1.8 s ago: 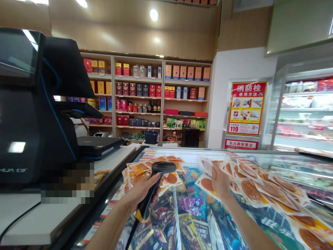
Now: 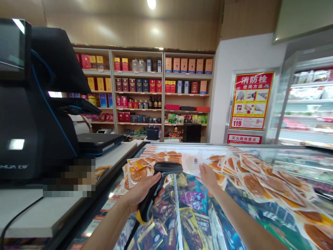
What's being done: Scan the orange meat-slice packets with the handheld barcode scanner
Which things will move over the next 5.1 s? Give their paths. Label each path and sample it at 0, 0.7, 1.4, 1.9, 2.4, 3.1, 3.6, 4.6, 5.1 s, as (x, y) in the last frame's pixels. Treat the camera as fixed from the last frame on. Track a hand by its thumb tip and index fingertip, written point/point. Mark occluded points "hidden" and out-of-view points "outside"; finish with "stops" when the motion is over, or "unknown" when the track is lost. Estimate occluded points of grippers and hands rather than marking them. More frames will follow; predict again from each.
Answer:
black and yellow barcode scanner: (158, 183) (147, 174) (143, 174) (142, 174) (143, 172) (141, 174) (141, 173) (158, 173) (152, 172)
orange meat-slice packet: (193, 164) (203, 167) (212, 170) (212, 170) (212, 170) (212, 170) (212, 170) hidden hidden
orange meat-slice packet: hidden (174, 160) (174, 160) (173, 160) (166, 155) (168, 166) (181, 156) (204, 157) (211, 168)
left hand: (160, 174)/(163, 184) (152, 163)/(152, 175) (146, 163)/(148, 175) (145, 164)/(147, 175) (145, 163)/(145, 174) (142, 164)/(146, 174) (142, 163)/(144, 174) (162, 164)/(163, 178) (157, 161)/(156, 173)

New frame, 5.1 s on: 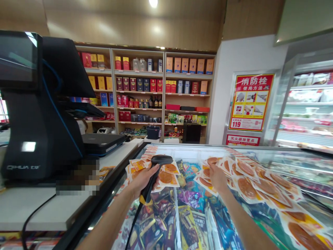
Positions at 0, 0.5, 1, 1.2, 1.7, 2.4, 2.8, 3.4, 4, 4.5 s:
black and yellow barcode scanner: (154, 174) (136, 181) (136, 186) (139, 187) (135, 184) (137, 184) (141, 186) (144, 186) (150, 180) (144, 181)
orange meat-slice packet: hidden (170, 168) (170, 168) (174, 169) (164, 178) (164, 180) (175, 171) (186, 165) (203, 163) hidden
left hand: (159, 165)/(158, 176) (143, 170)/(142, 181) (141, 174)/(142, 185) (144, 174)/(144, 185) (140, 173)/(140, 185) (143, 173)/(141, 185) (145, 173)/(146, 184) (148, 173)/(150, 185) (155, 169)/(156, 180) (148, 170)/(150, 181)
right hand: (209, 168)/(206, 164) (200, 175)/(201, 170) (174, 178)/(169, 171) (182, 171)/(178, 168) (162, 187)/(166, 176) (165, 187)/(160, 179) (180, 172)/(176, 169) (193, 165)/(188, 162) (208, 164)/(206, 159) unknown

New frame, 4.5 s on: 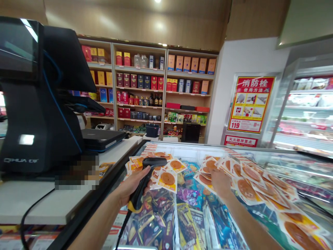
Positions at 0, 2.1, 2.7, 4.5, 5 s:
black and yellow barcode scanner: (146, 178) (146, 179) (137, 182) (131, 179) (126, 180)
orange meat-slice packet: (176, 165) hidden (213, 174) hidden hidden
orange meat-slice packet: (168, 179) (168, 179) (168, 179) hidden (200, 169)
left hand: (150, 167)/(151, 178) (152, 168)/(151, 179) (143, 170)/(143, 182) (136, 168)/(137, 178) (129, 168)/(131, 179)

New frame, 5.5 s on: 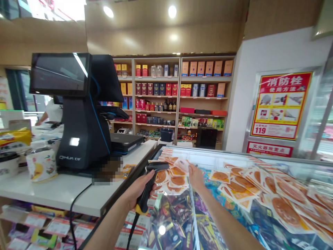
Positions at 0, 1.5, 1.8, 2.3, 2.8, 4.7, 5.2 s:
black and yellow barcode scanner: (150, 181) (147, 180) (143, 181) (143, 180) (150, 183) (181, 184) (169, 179)
orange meat-slice packet: (183, 165) (228, 176) (229, 175) (229, 175) (229, 175) hidden hidden
orange meat-slice packet: (178, 181) (178, 181) (178, 181) (178, 181) (177, 181) hidden (234, 175)
left hand: (155, 171)/(156, 182) (152, 169)/(152, 180) (148, 171)/(150, 181) (149, 171)/(149, 182) (155, 171)/(155, 183) (186, 175)/(185, 187) (175, 169)/(174, 179)
right hand: (193, 166)/(189, 166) (223, 177)/(222, 177) (191, 174)/(192, 167) (177, 178)/(175, 173) (180, 179)/(177, 175) unknown

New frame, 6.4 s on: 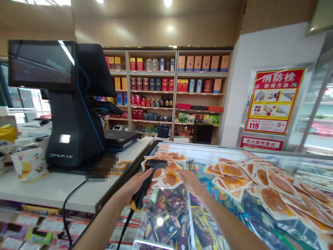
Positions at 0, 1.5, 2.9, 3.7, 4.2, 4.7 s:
black and yellow barcode scanner: (147, 179) (151, 171) (167, 174) (160, 170) (155, 171) (155, 173)
orange meat-slice packet: (171, 179) (232, 169) (236, 169) hidden hidden hidden
orange meat-slice packet: hidden (172, 179) (202, 166) (229, 167) (235, 169) (235, 169)
orange meat-slice packet: hidden hidden hidden (174, 166) (174, 166) (180, 163)
left hand: (153, 168)/(153, 180) (155, 161)/(156, 172) (172, 163)/(171, 173) (165, 160)/(165, 172) (159, 161)/(161, 173) (159, 162)/(160, 174)
right hand: (184, 171)/(179, 169) (233, 174)/(229, 169) (212, 161)/(211, 163) (232, 169)/(229, 168) (190, 172)/(189, 165) (187, 164)/(184, 165)

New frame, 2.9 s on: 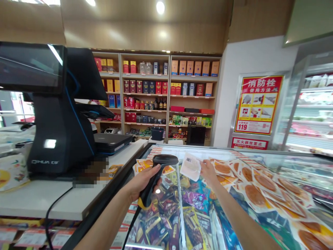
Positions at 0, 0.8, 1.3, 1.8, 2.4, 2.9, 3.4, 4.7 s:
black and yellow barcode scanner: (156, 176) (149, 173) (144, 174) (145, 176) (157, 179) (155, 177) (139, 176) (146, 182)
orange meat-slice packet: (191, 167) (216, 167) (221, 169) (221, 169) hidden hidden hidden hidden
orange meat-slice packet: hidden (164, 168) (164, 168) (170, 165) (191, 162) (216, 162) (221, 168) (222, 166)
left hand: (160, 165)/(160, 175) (154, 162)/(154, 174) (148, 163)/(151, 175) (149, 165)/(150, 177) (161, 169)/(161, 179) (159, 167)/(158, 177) (144, 167)/(145, 177) (151, 171)/(151, 183)
right hand: (201, 161)/(201, 163) (219, 169)/(217, 168) (180, 173)/(180, 167) (178, 166)/(175, 167) (201, 160)/(199, 165) (216, 160)/(212, 154) (228, 172)/(222, 165) (193, 160)/(191, 160)

